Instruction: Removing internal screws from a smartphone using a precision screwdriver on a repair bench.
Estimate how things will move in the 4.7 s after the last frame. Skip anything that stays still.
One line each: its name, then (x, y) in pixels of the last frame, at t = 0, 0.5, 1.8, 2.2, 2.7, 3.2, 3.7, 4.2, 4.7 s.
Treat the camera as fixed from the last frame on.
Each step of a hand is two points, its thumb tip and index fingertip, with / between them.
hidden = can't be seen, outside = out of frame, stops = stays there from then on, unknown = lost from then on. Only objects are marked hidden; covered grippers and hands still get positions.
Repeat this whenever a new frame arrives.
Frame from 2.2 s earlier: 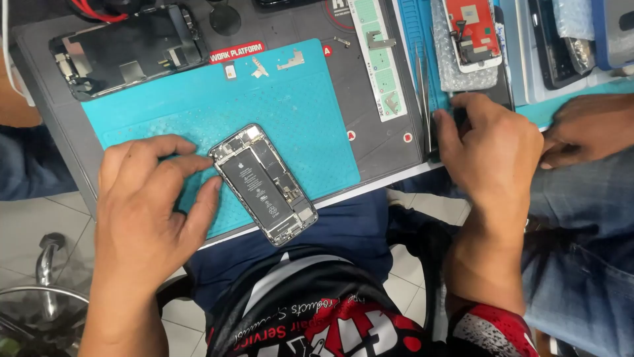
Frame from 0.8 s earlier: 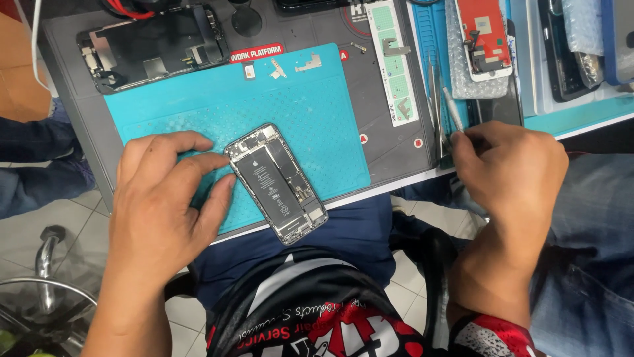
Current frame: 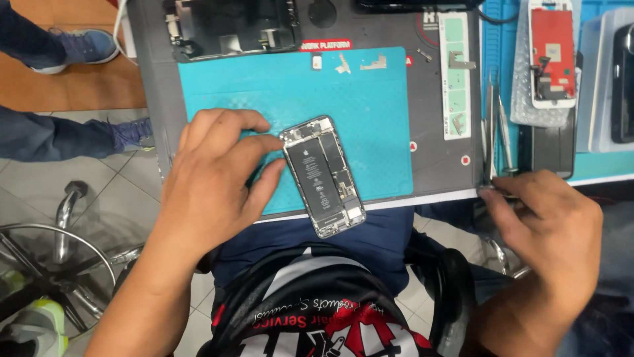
black precision screwdriver with silver cap: (485, 159) (486, 164) (505, 154) (403, 110) (324, 115) (317, 120) (302, 129) (298, 121) (307, 117)
left hand: (282, 162)/(275, 147) (283, 164)/(279, 144) (340, 256)/(313, 198) (322, 218)/(310, 210) (248, 122)/(256, 115) (249, 126)/(260, 117) (302, 143)/(301, 135) (323, 150)/(295, 70) (258, 122)/(268, 122)
right hand: (485, 190)/(498, 184) (482, 194)/(491, 184) (526, 153)/(621, 135) (384, 125)/(420, 88) (315, 129)/(328, 97) (306, 133)/(321, 106) (304, 129)/(292, 121) (286, 151)/(289, 116) (314, 121)/(306, 92)

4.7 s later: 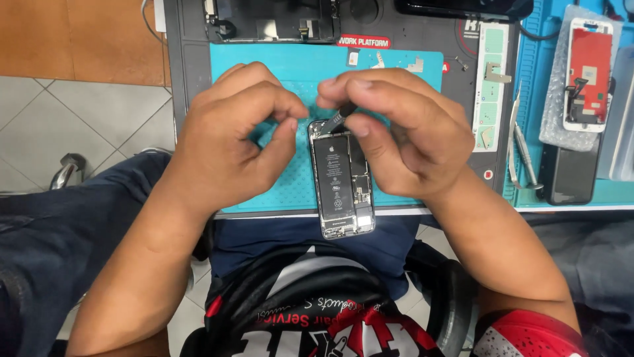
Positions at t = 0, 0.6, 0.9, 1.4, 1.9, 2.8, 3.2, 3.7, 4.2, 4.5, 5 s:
black precision screwdriver with silver cap: (340, 116) (352, 112) (342, 119) (343, 119) (375, 114) (349, 127) (348, 136) (359, 126) (350, 126) (349, 126) (355, 134)
left hand: (291, 117)/(301, 118) (306, 148)/(314, 133) (294, 142)/(314, 129) (299, 149)/(316, 131) (313, 132)/(309, 135) (278, 90)/(270, 92) (274, 85)/(276, 86) (314, 116)/(319, 90) (368, 149)/(335, 131) (354, 135)/(346, 97) (346, 145)/(356, 84)
right hand: (357, 123)/(356, 91) (365, 116)/(378, 81) (356, 119)/(363, 98) (357, 120)/(362, 102) (389, 118)/(427, 99) (351, 137)/(369, 118) (376, 140)/(358, 142) (340, 139)/(351, 137) (344, 155)/(354, 122) (346, 151)/(355, 119) (375, 129)/(368, 125)

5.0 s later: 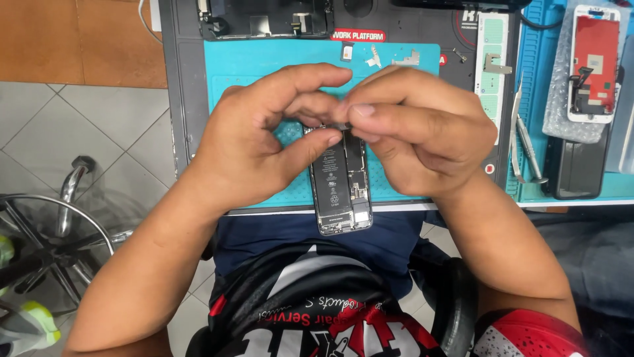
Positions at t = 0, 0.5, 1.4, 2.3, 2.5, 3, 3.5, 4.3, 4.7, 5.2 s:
black precision screwdriver with silver cap: (344, 124) (339, 117) (347, 111) (365, 94) (408, 71) (400, 73) (404, 74) (423, 64) stops
left hand: (338, 137)/(345, 73) (350, 139)/(336, 81) (331, 224)/(295, 217) (324, 136)/(316, 124) (304, 104)/(297, 105) (272, 80)/(258, 90) (261, 80)/(270, 63) (306, 124)/(309, 133) (301, 116)/(309, 127) (259, 76)/(238, 78)
right hand: (364, 119)/(356, 115) (331, 147)/(353, 108) (365, 111)/(366, 97) (378, 101)/(407, 70) (420, 79)/(475, 36) (411, 79)/(462, 44) (413, 80)/(472, 46) (429, 68)/(498, 27) (435, 67)/(510, 20) (436, 62)/(512, 18)

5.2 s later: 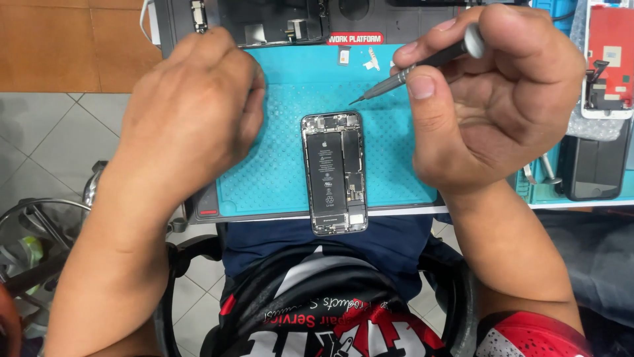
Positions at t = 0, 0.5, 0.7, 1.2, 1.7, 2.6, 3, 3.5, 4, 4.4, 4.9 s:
black precision screwdriver with silver cap: (418, 68) (418, 67) (396, 75) (338, 100) (321, 110) (307, 108) (306, 113) (305, 118) (309, 114) stops
left hand: (256, 84)/(236, 88) (261, 84)/(253, 78) (247, 94)/(247, 89) (281, 131)/(287, 115) (276, 128)/(286, 108) (315, 125)/(313, 114) (314, 132)/(328, 108) (316, 128)/(315, 123) (312, 127)/(295, 35) (325, 126)/(306, 48) (322, 133)/(304, 54)
right hand: (429, 68)/(502, 22) (429, 66)/(499, 19) (400, 73)/(466, 35) (339, 116)/(370, 79) (317, 125)/(334, 104) (292, 134)/(319, 99) (310, 111)/(314, 101) (301, 120)/(305, 106) (321, 109)/(310, 93) (311, 122)/(311, 96) (319, 108)/(320, 88)

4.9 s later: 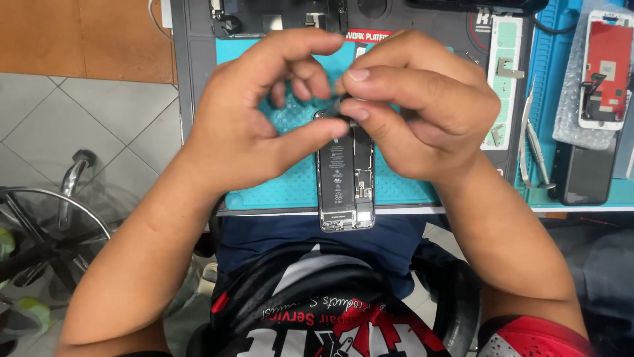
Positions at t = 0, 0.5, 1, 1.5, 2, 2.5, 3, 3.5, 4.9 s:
black precision screwdriver with silver cap: (340, 103) (348, 98) (344, 90) (349, 80) (370, 87) (351, 95) (341, 112) (345, 111) (346, 108)
left hand: (344, 127)/(333, 46) (278, 121)/(290, 116) (278, 121)/(289, 118) (289, 124)/(292, 117) (312, 119)/(307, 123) (278, 104)/(265, 124) (270, 70)/(258, 73) (258, 74)/(248, 83) (362, 120)/(339, 37)
right hand: (346, 101)/(352, 81) (334, 111)/(358, 76) (330, 120)/(356, 66) (349, 96)/(368, 48) (370, 100)/(423, 54) (345, 105)/(367, 72) (326, 119)/(342, 109) (339, 111)/(347, 108) (333, 121)/(353, 90)

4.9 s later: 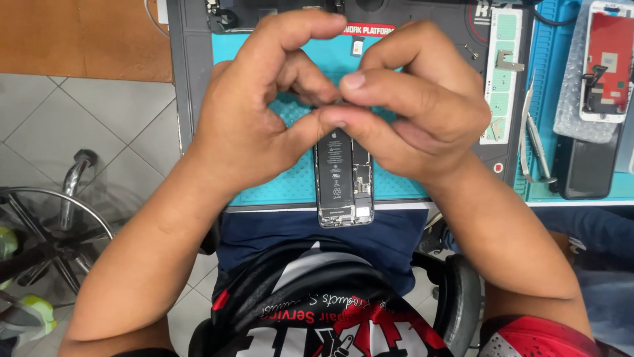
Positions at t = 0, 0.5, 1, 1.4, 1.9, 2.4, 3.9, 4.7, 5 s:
black precision screwdriver with silver cap: (342, 100) (342, 98) (345, 92) (340, 96) (341, 93) (377, 82) (355, 76) (347, 83) (348, 84)
left hand: (358, 113)/(334, 28) (348, 121)/(340, 21) (288, 102)/(319, 38) (294, 104)/(301, 100) (297, 118)/(310, 111) (312, 112)/(312, 112) (286, 69)/(291, 48) (334, 106)/(322, 89) (351, 109)/(351, 38)
right hand: (328, 114)/(348, 81) (350, 90)/(352, 80) (327, 110)/(350, 66) (339, 101)/(350, 73) (351, 92)/(357, 61) (387, 88)/(430, 47) (357, 78)/(380, 47) (326, 105)/(351, 54) (340, 100)/(353, 55)

